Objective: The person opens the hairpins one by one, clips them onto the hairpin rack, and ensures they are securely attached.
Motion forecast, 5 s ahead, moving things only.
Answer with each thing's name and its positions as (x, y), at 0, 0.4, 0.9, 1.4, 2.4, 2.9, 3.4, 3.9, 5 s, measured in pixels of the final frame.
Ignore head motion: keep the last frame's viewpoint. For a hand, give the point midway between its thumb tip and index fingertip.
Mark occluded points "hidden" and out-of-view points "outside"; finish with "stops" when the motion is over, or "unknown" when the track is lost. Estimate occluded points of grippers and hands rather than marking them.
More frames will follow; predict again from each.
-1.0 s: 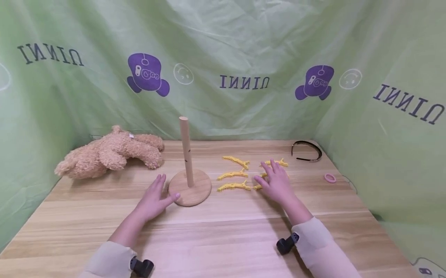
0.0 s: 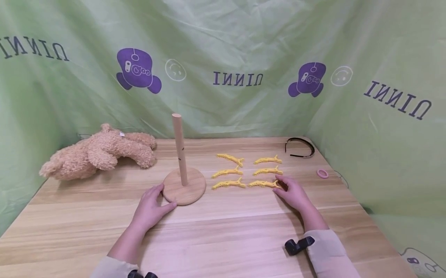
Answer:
yellow hair clip: (264, 184) (263, 183) (255, 175) (231, 172) (188, 171) stops
right hand: (276, 183) (275, 185) (267, 180) (240, 178) (198, 172) (197, 173) (199, 172) (225, 169) (270, 168)

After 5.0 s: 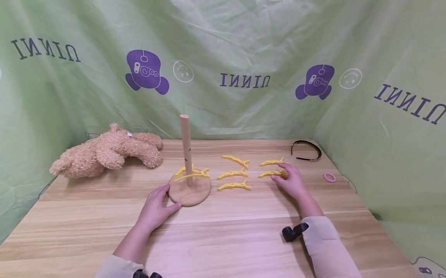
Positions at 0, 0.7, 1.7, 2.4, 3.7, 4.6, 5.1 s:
yellow hair clip: (273, 173) (273, 173) (270, 176) (265, 172) (200, 165) (193, 167) (193, 168)
right hand: (276, 171) (283, 171) (282, 178) (277, 173) (213, 166) (204, 167) (204, 168)

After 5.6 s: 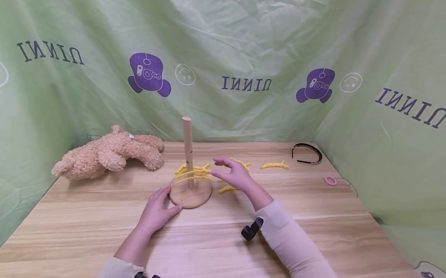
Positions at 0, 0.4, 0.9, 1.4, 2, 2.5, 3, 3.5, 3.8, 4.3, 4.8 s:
yellow hair clip: (275, 164) (275, 164) (275, 164) (275, 164) (275, 164) (274, 165) (274, 167) (271, 164) (262, 159) (236, 158) (207, 162)
right hand: (212, 166) (231, 165) (255, 160) (272, 161) (280, 164) (282, 164) (285, 170) (282, 170) (275, 164) (250, 160) (222, 162)

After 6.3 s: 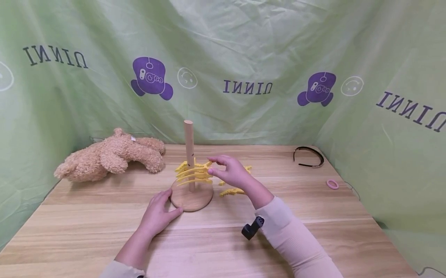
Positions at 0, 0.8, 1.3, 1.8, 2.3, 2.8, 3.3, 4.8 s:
yellow hair clip: (236, 191) (236, 191) (236, 191) (236, 191) (235, 190) (235, 182) (236, 162) (195, 161)
right hand: (208, 165) (237, 173) (245, 184) (246, 191) (247, 193) (247, 185) (249, 163) (205, 162)

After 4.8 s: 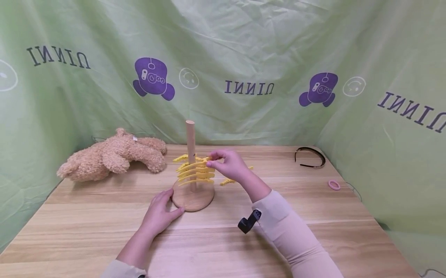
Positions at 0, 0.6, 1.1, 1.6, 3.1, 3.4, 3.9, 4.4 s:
yellow hair clip: (231, 181) (231, 181) (231, 181) (231, 181) (239, 180) (242, 175) (240, 160) (217, 152)
right hand: (206, 162) (208, 161) (232, 161) (245, 172) (251, 185) (254, 180) (254, 166) (233, 156)

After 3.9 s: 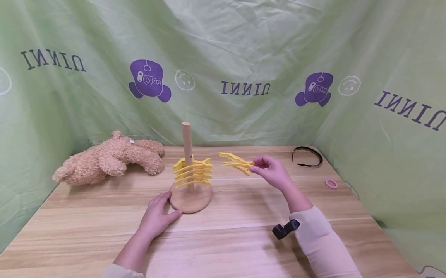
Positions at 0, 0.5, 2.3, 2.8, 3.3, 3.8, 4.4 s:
yellow hair clip: (237, 161) (214, 153) (194, 159) stops
right hand: (251, 167) (230, 157) (207, 160) (218, 154) (239, 160) (245, 167) (247, 171)

